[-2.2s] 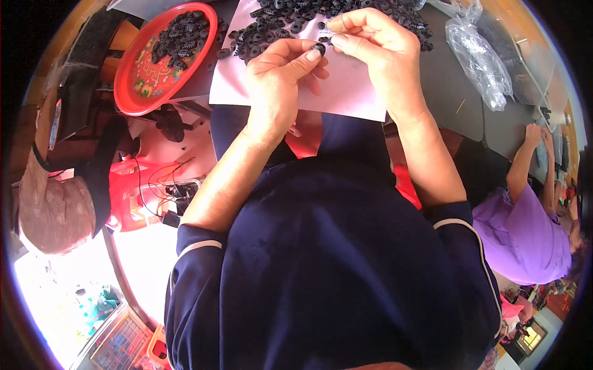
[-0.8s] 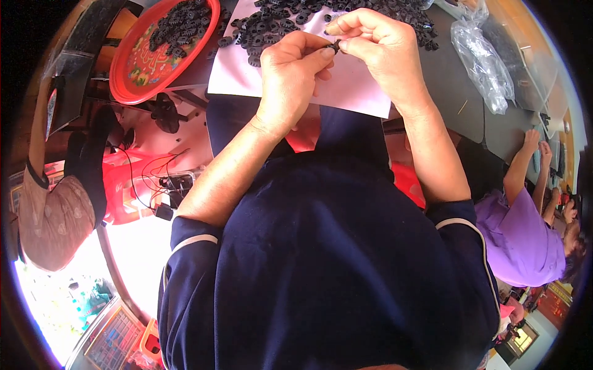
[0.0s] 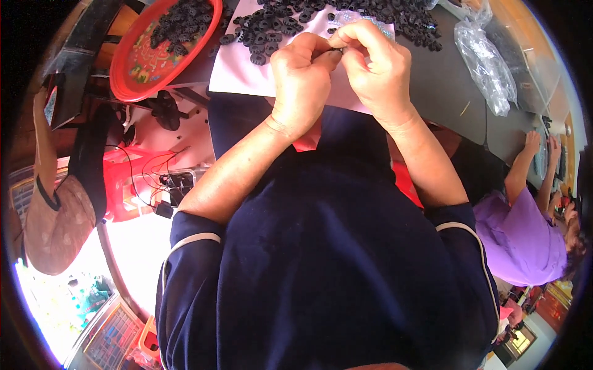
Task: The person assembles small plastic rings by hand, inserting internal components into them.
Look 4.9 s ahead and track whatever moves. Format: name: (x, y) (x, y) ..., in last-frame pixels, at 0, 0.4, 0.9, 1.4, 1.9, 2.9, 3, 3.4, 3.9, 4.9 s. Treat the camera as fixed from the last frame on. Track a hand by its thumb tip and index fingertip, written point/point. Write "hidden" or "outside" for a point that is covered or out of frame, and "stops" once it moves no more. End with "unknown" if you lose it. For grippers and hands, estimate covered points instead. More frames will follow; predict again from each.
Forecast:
tiny metal spring: hidden hidden hidden hidden hidden (343, 48) (328, 50) (321, 50) (326, 52) (356, 48)
left hand: (335, 55)/(330, 52) (333, 67)/(334, 58) (338, 63)/(334, 58) (280, 23)/(278, 17) (368, 63)/(358, 53) (334, 45)/(334, 55) (321, 43)/(315, 52) (241, 39)/(237, 27) (245, 31)/(243, 23) (328, 58)/(324, 51)
right hand: (353, 45)/(342, 36) (357, 66)/(348, 45) (366, 64)/(366, 42) (398, 47)/(396, 36) (401, 54)/(401, 42) (347, 50)/(340, 45) (338, 51)/(333, 46) (328, 54)/(328, 47) (331, 56)/(330, 48) (361, 52)/(364, 46)

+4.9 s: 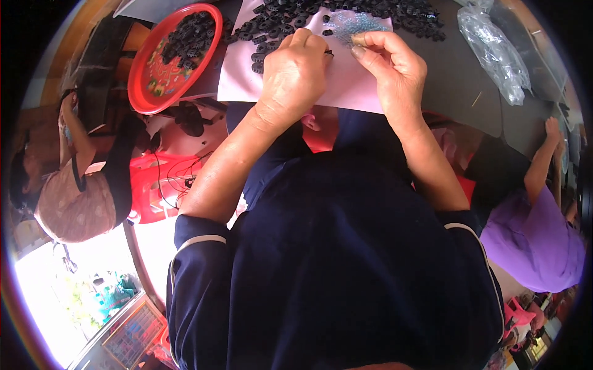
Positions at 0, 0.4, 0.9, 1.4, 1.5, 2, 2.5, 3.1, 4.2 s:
black plastic ring: (329, 54) (334, 55) (323, 55) (332, 60) (330, 59) (333, 60) (297, 43) (309, 44) (314, 49)
left hand: (327, 59)/(321, 52) (334, 59)/(334, 54) (319, 56)/(322, 51) (330, 63)/(328, 59) (328, 63)/(327, 57) (332, 64)/(329, 60) (292, 44)/(295, 43) (303, 46)/(302, 45) (311, 53)/(312, 50)
right hand: (356, 50)/(358, 43) (350, 58)/(346, 49) (398, 41)/(398, 34) (379, 53)/(387, 53) (378, 55)/(386, 56) (338, 34)/(333, 29) (337, 48)/(333, 44) (347, 99)/(342, 88) (320, 45)/(312, 40)

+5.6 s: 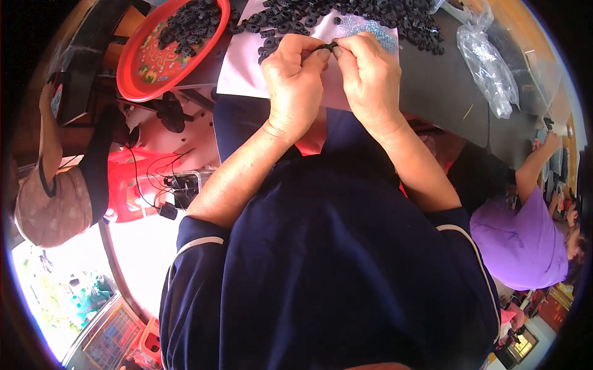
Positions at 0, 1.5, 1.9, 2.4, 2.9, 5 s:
left hand: (322, 55)/(320, 52) (357, 58)/(353, 51) (359, 59)/(358, 49) (365, 60)/(363, 52) (364, 46)/(361, 40) (272, 65)/(254, 58)
right hand: (341, 54)/(340, 44) (392, 59)/(389, 50) (394, 59)/(388, 49) (395, 59)/(390, 48) (399, 53)/(397, 44) (338, 67)/(336, 60)

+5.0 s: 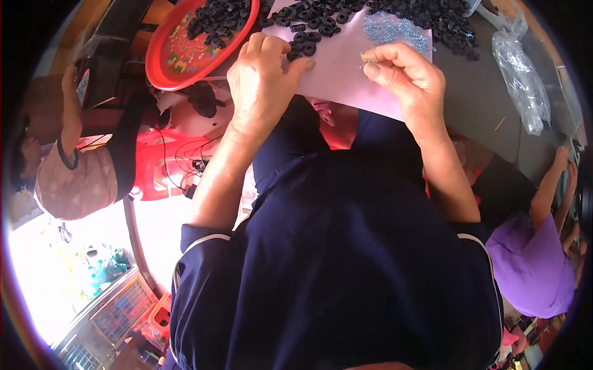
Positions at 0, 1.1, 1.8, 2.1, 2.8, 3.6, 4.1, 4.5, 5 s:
black plastic ring: hidden hidden (364, 65) (365, 67) (340, 70) (321, 8) (334, 26) (346, 47) (346, 48)
tiny metal spring: (364, 67) (358, 78) (384, 61) (372, 63) hidden hidden hidden hidden hidden
left hand: (303, 61)/(285, 53) (372, 81)/(366, 68) (373, 76)/(363, 66) (373, 79)/(362, 69) (347, 79)/(336, 73) (309, 11)/(312, 12) (329, 30)/(329, 28) (340, 49)/(344, 42) (341, 50)/(343, 43)
right hand: (369, 68)/(367, 61) (367, 79)/(371, 68) (392, 64)/(395, 56) (380, 66)/(385, 57) (343, 28)/(344, 22) (315, 73)/(316, 64) (340, 82)/(342, 75) (368, 37)/(359, 28) (355, 40)/(348, 32)

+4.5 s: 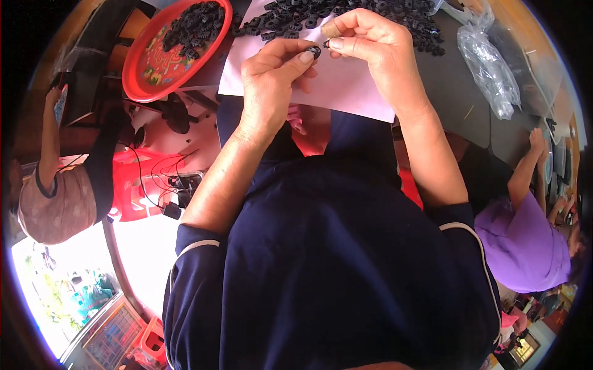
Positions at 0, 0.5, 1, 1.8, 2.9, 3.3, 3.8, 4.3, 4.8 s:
left hand: (309, 54)/(312, 47) (309, 54)/(311, 48) (315, 56)/(314, 49) (317, 61)/(313, 56) (315, 59)/(313, 58) (321, 71)/(325, 62) (309, 52)/(308, 50) (296, 38)/(292, 34) (364, 63)/(352, 61)
right hand: (335, 40)/(326, 32) (323, 44)/(316, 37) (327, 44)/(322, 38) (335, 49)/(321, 41) (334, 60)/(322, 48) (351, 63)/(353, 50) (356, 60)/(358, 45) (389, 53)/(388, 46) (379, 55)/(375, 45)

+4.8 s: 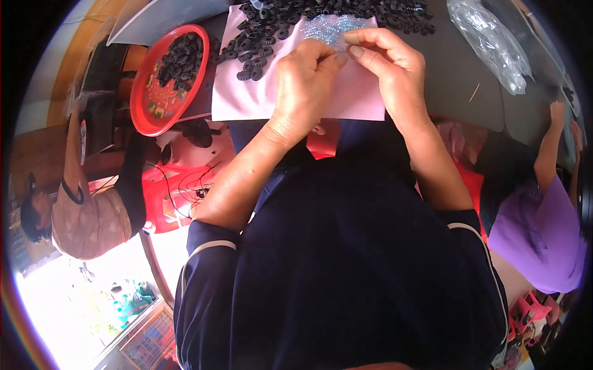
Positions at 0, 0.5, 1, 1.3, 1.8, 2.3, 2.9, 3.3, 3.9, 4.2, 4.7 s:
black plastic ring: hidden hidden (288, 51) (291, 56) (304, 59) (320, 62) (321, 67) (321, 70) (310, 61) (269, 33) (276, 43)
tiny metal spring: (347, 51) (338, 45) (342, 45) (337, 48) (333, 51) hidden hidden hidden hidden hidden hidden
left hand: (342, 60)/(331, 61) (294, 33)/(277, 31) (289, 56)/(284, 49) (297, 59)/(286, 53) (298, 66)/(291, 62) (317, 70)/(317, 62) (320, 71)/(320, 66) (321, 77)/(320, 70) (308, 64)/(310, 60) (255, 38)/(263, 35) (267, 44)/(275, 43)
right hand: (355, 49)/(348, 39) (344, 48)/(341, 41) (350, 48)/(347, 41) (345, 51)/(343, 44) (339, 54)/(337, 46) (329, 63)/(328, 57) (284, 23)/(280, 18) (280, 30)/(280, 21) (289, 15)/(288, 12) (276, 87)/(279, 81) (278, 99)/(278, 95)

